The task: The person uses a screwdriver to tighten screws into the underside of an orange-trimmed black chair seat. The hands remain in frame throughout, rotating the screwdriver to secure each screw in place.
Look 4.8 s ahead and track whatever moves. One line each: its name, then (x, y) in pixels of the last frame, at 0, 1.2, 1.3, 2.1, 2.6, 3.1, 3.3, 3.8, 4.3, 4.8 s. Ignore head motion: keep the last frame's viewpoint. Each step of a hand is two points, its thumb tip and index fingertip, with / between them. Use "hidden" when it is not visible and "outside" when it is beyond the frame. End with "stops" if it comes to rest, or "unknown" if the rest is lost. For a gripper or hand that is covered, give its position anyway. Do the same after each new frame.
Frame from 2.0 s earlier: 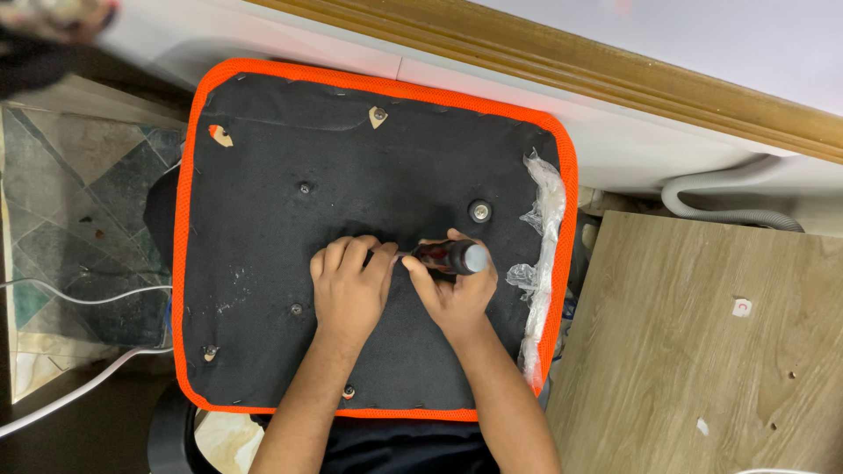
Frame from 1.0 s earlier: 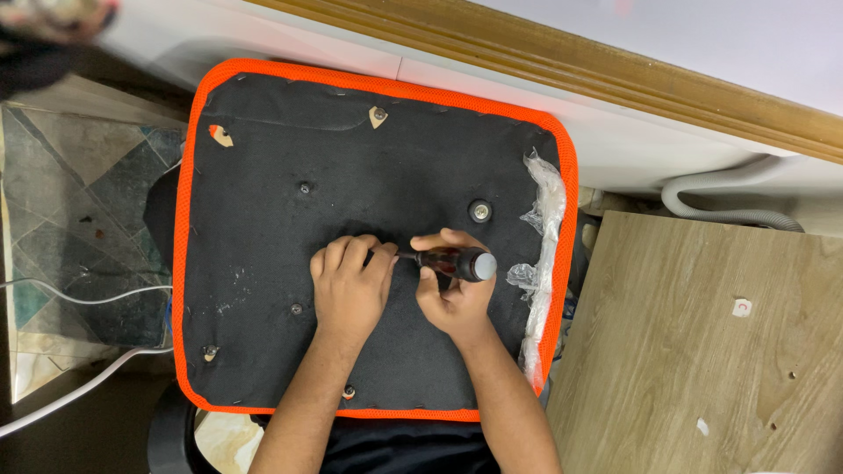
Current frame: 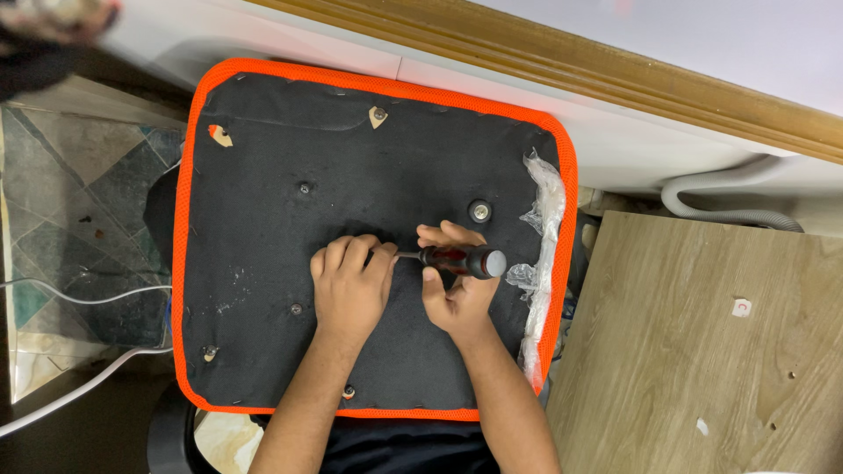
red and black screwdriver: (454, 259) (453, 263) (447, 261) (443, 266) (441, 277) (452, 273) (456, 261) (456, 273) (451, 264) (456, 274)
right hand: (424, 265)/(443, 230) (427, 268)/(461, 229) (414, 256)/(455, 225) (410, 260)/(453, 232) (409, 274)/(444, 237) (420, 264)/(462, 238) (427, 269)/(468, 231) (419, 261)/(472, 244) (426, 268)/(465, 232) (422, 266)/(472, 232)

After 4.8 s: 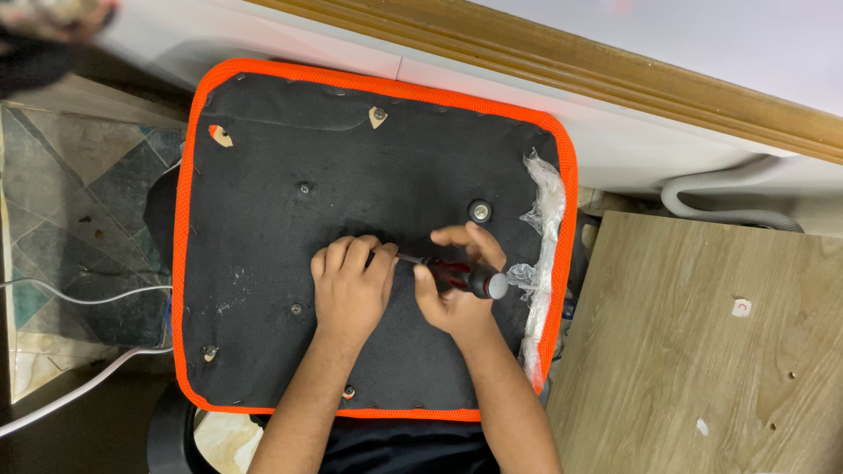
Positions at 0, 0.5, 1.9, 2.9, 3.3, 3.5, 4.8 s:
right hand: (422, 266)/(472, 232) (423, 252)/(471, 217) (409, 266)/(432, 230) (414, 262)/(457, 235) (420, 263)/(455, 221) (417, 259)/(467, 219) (424, 276)/(456, 229)

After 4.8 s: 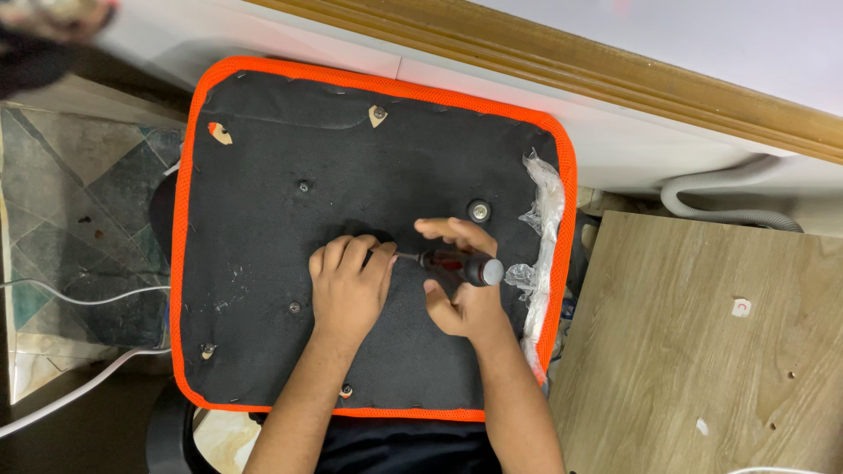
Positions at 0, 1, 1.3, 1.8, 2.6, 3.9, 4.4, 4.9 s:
red and black screwdriver: (452, 263) (431, 268) (433, 264) (443, 271) (453, 262) (453, 257) (453, 255) (450, 266)
right hand: (424, 275)/(456, 228) (397, 260)/(433, 216) (409, 261)/(424, 227) (403, 252)/(432, 221) (405, 259)/(455, 213) (423, 260)/(454, 218) (415, 251)/(460, 222) (416, 276)/(443, 216)

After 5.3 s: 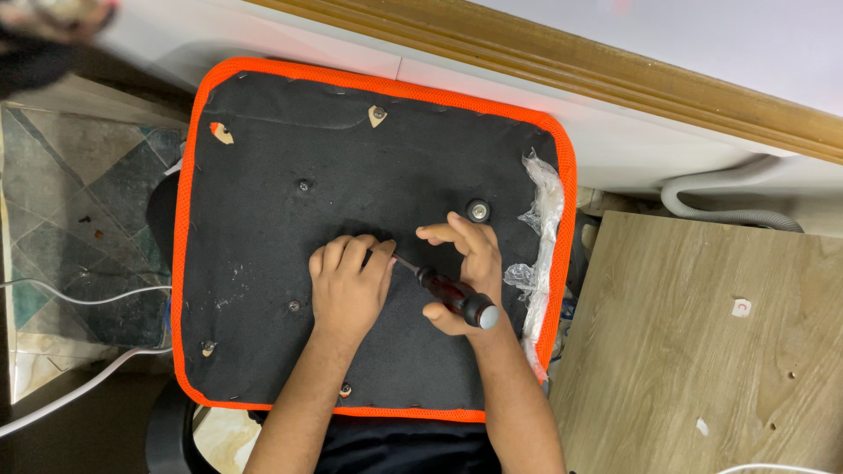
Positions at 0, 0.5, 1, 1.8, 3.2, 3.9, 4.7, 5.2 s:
red and black screwdriver: (448, 291) (441, 283) (441, 266) (449, 255) (450, 261) stops
right hand: (416, 311)/(448, 212) (413, 280)/(462, 220) (416, 275)/(439, 235) (414, 260)/(448, 221) (404, 265)/(459, 210) (412, 260)/(460, 215) (440, 261)/(477, 225) (409, 263)/(470, 212)

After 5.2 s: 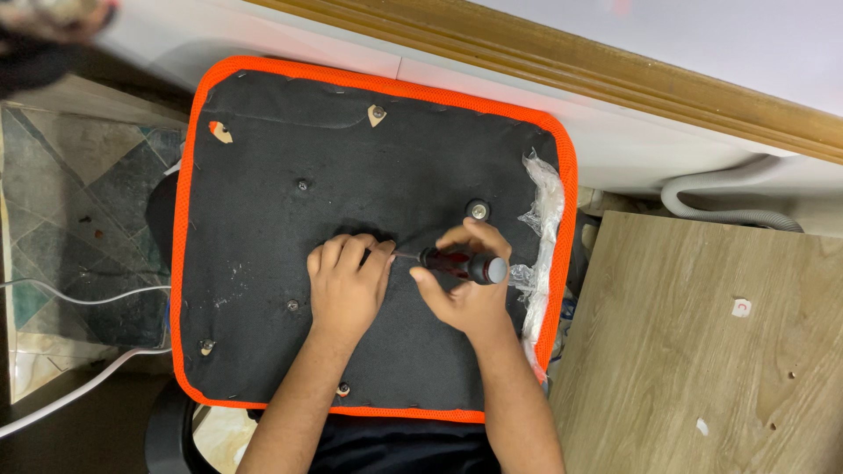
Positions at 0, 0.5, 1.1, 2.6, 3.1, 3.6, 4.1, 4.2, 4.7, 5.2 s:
red and black screwdriver: (454, 263) (449, 262) (447, 254) (446, 260) (448, 264) (447, 259) (446, 259) (449, 263) (435, 267) (420, 249)
right hand: (409, 263)/(470, 212) (429, 267)/(454, 228) (429, 271)/(451, 225) (425, 264)/(438, 227) (409, 269)/(448, 212) (422, 276)/(455, 224) (442, 269)/(450, 215) (448, 262)/(451, 211) (421, 253)/(439, 217) (408, 263)/(425, 225)

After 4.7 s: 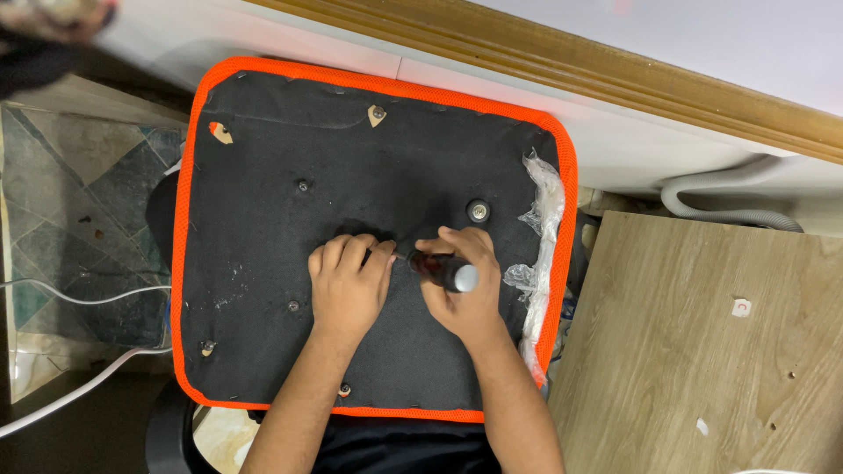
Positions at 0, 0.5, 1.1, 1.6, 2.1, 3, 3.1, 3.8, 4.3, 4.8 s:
red and black screwdriver: (436, 267) (422, 250) (446, 276) (447, 269) (447, 267) (455, 254) (452, 256) (457, 261) (455, 257) (459, 254)
right hand: (422, 254)/(440, 218) (409, 263)/(427, 225) (398, 259)/(438, 224) (427, 268)/(445, 227) (432, 276)/(448, 236) (439, 261)/(465, 221) (432, 254)/(462, 216) (412, 253)/(472, 211) (433, 258)/(466, 223) (431, 263)/(472, 221)

